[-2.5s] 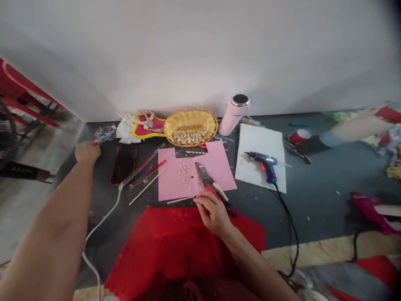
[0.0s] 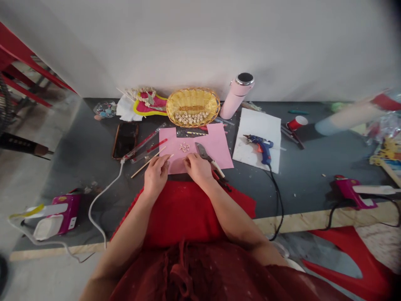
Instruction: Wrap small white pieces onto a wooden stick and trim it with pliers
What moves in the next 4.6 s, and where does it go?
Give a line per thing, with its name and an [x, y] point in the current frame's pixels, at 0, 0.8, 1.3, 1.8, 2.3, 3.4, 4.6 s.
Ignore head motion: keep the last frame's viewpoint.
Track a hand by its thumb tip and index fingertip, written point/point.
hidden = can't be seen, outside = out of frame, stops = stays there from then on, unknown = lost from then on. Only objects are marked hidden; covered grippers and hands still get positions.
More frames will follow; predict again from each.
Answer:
thin wooden stick: [169, 158] [192, 120] [190, 124] [190, 126] [190, 129] [192, 130] [194, 129]
small white piece: hidden [203, 124] [197, 120] [194, 123] [194, 125] [196, 127] [198, 125]
left hand: [167, 162]/[171, 156] [189, 127]/[195, 114] [188, 130]/[195, 120] [192, 129]/[194, 127] [191, 129]/[195, 130] [195, 132]/[197, 133] [195, 132]/[195, 129]
right hand: [186, 160]/[186, 160] [205, 127]/[203, 125] [200, 126]/[198, 124] [197, 127]/[197, 126] [195, 128]/[197, 128] [198, 129]/[195, 125] [200, 128]/[201, 130]

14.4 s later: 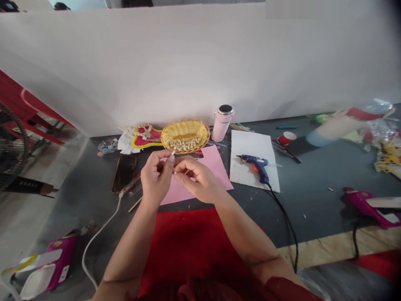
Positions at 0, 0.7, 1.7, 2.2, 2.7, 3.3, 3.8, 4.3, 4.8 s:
thin wooden stick: [172, 156] [181, 162] stops
small white piece: [173, 153] [184, 159] stops
left hand: [173, 158]/[172, 153] [182, 164]/[182, 161] stops
right hand: [176, 175]/[177, 177] [187, 162]/[186, 162] stops

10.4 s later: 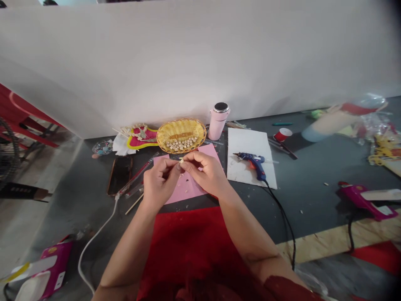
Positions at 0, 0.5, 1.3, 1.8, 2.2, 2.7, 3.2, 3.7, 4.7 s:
thin wooden stick: [180, 162] [179, 163] [145, 157] [144, 157] [145, 158] [158, 159] [169, 161] stops
small white piece: [182, 161] [181, 160] [147, 155] [146, 155] [147, 155] [159, 157] [171, 159] stops
left hand: [180, 167]/[181, 168] [178, 166]/[178, 166] [147, 160]/[147, 161] [145, 160]/[146, 162] [145, 161]/[146, 162] [159, 162]/[159, 162] [171, 164]/[171, 165] stops
right hand: [183, 163]/[182, 167] [184, 163]/[182, 166] [173, 197]/[176, 193] [180, 184]/[181, 184] [178, 176]/[179, 175] [172, 158]/[171, 161] [173, 159]/[174, 162] stops

